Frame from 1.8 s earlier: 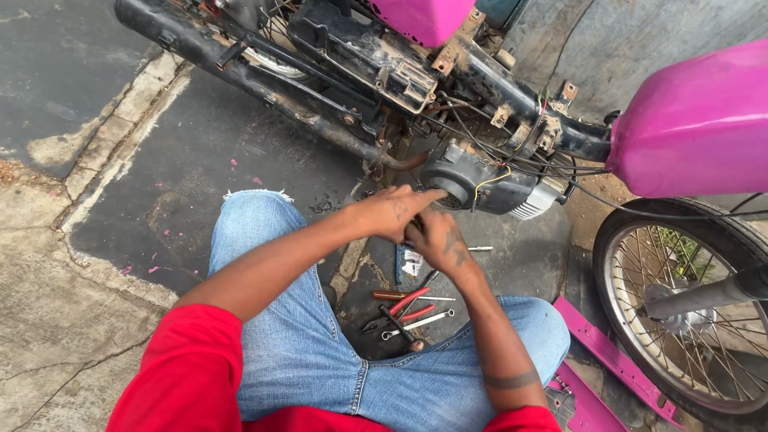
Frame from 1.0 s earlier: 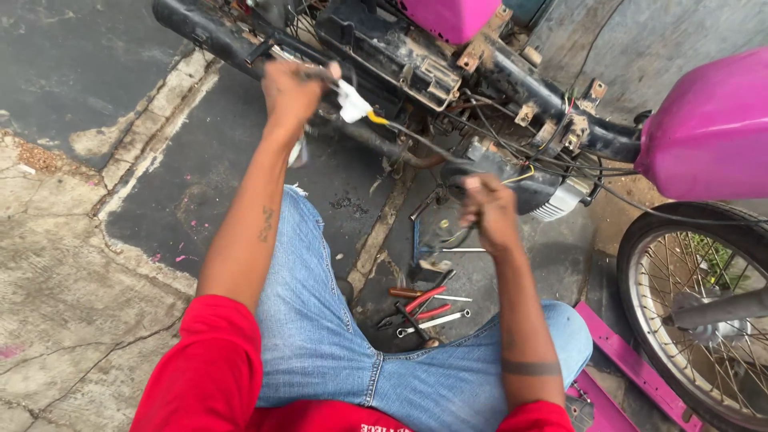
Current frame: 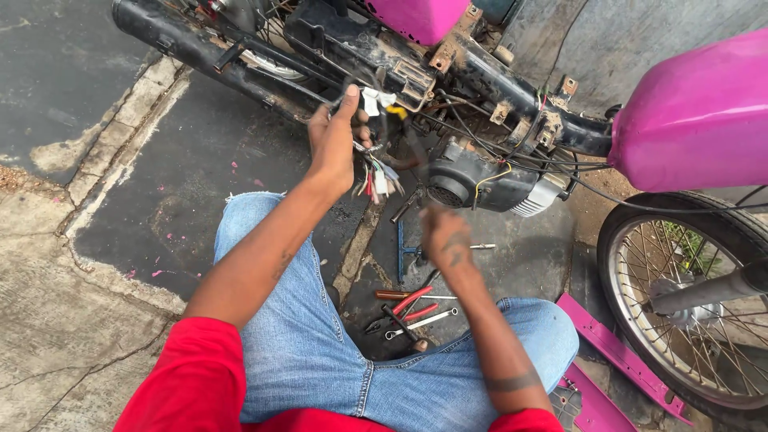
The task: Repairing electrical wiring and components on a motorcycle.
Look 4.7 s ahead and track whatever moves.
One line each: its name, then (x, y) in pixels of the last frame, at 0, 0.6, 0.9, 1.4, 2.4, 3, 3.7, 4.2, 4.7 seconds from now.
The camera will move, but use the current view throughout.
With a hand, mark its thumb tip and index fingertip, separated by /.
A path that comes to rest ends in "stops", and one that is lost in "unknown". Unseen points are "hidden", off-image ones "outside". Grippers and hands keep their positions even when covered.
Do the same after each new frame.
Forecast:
black wiring harness with connectors: (378, 132) (428, 215) (420, 205) (393, 170) (417, 176) (437, 191) (434, 223) (426, 169) (431, 168)
left hand: (363, 92)/(363, 111) (438, 215)/(422, 184) (425, 203)/(404, 183) (377, 102)/(375, 137) (417, 162)/(416, 162) (445, 219)/(434, 153) (440, 231)/(442, 231) (437, 178)/(435, 174) (439, 197)/(435, 165)
right hand: (435, 209)/(433, 206) (421, 212)/(439, 200) (424, 229)/(435, 201) (407, 231)/(399, 212) (431, 166)/(433, 156) (415, 212)/(409, 194) (464, 157)/(477, 142) (430, 196)/(425, 200) (423, 190)/(422, 171)

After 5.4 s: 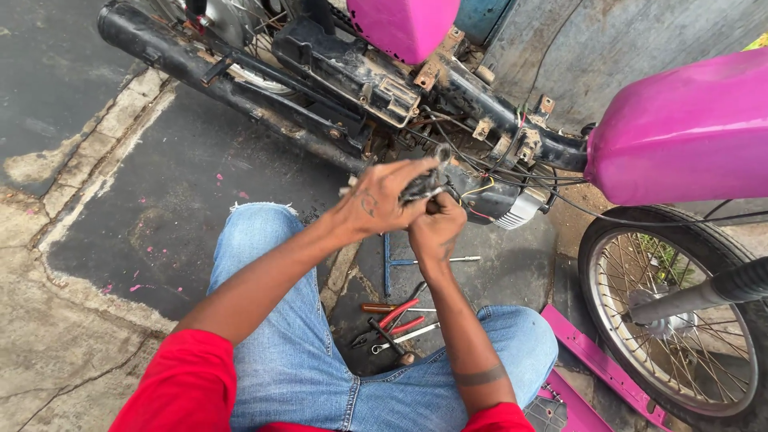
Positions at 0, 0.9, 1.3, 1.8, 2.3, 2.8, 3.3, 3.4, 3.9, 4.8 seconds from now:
black wiring harness with connectors: (425, 185) (417, 185) (413, 179) (418, 181) (407, 186) (418, 186) (402, 192) (402, 188) (402, 206) (405, 202)
left hand: (420, 201)/(437, 161) (431, 191)/(412, 155) (433, 180)/(417, 157) (415, 157)/(403, 161) (416, 200)/(409, 154) (409, 201)/(412, 140) (402, 200)/(411, 139) (400, 196)/(408, 152) (395, 228)/(387, 188) (418, 221)/(429, 174)
right hand: (417, 198)/(419, 194) (459, 187)/(450, 205) (452, 187)/(439, 200) (463, 185)/(447, 185) (420, 196)/(435, 191) (417, 206)/(423, 205) (501, 245)/(500, 237) (505, 233)/(508, 229) (462, 212)/(462, 198) (443, 206)/(429, 188)

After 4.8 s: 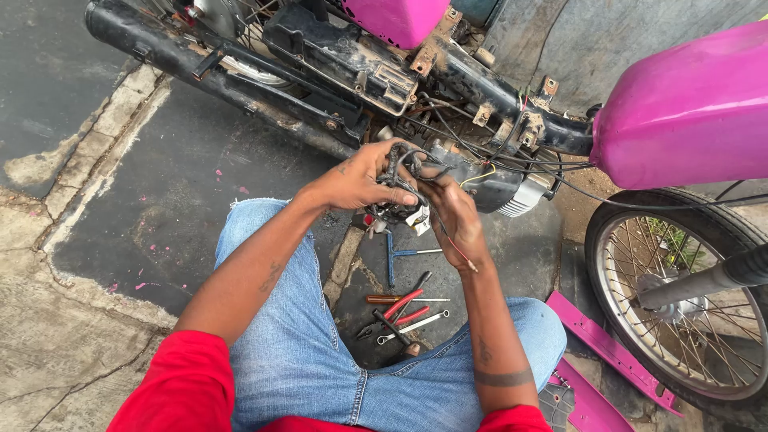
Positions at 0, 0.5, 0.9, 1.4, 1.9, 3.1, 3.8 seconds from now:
black wiring harness with connectors: (402, 190) (410, 184) (406, 188) (392, 193) (401, 185) (414, 199) (411, 211)
left hand: (415, 208)/(426, 160) (416, 206)/(425, 149) (415, 202)/(419, 164) (415, 189)/(403, 157) (416, 189)/(416, 154) (422, 212)/(424, 162) (428, 195)/(426, 173)
right hand: (441, 193)/(426, 175) (409, 208)/(406, 185) (418, 204)/(413, 188) (408, 215)/(396, 201) (469, 180)/(468, 182) (416, 223)/(414, 212) (474, 201)/(460, 200)

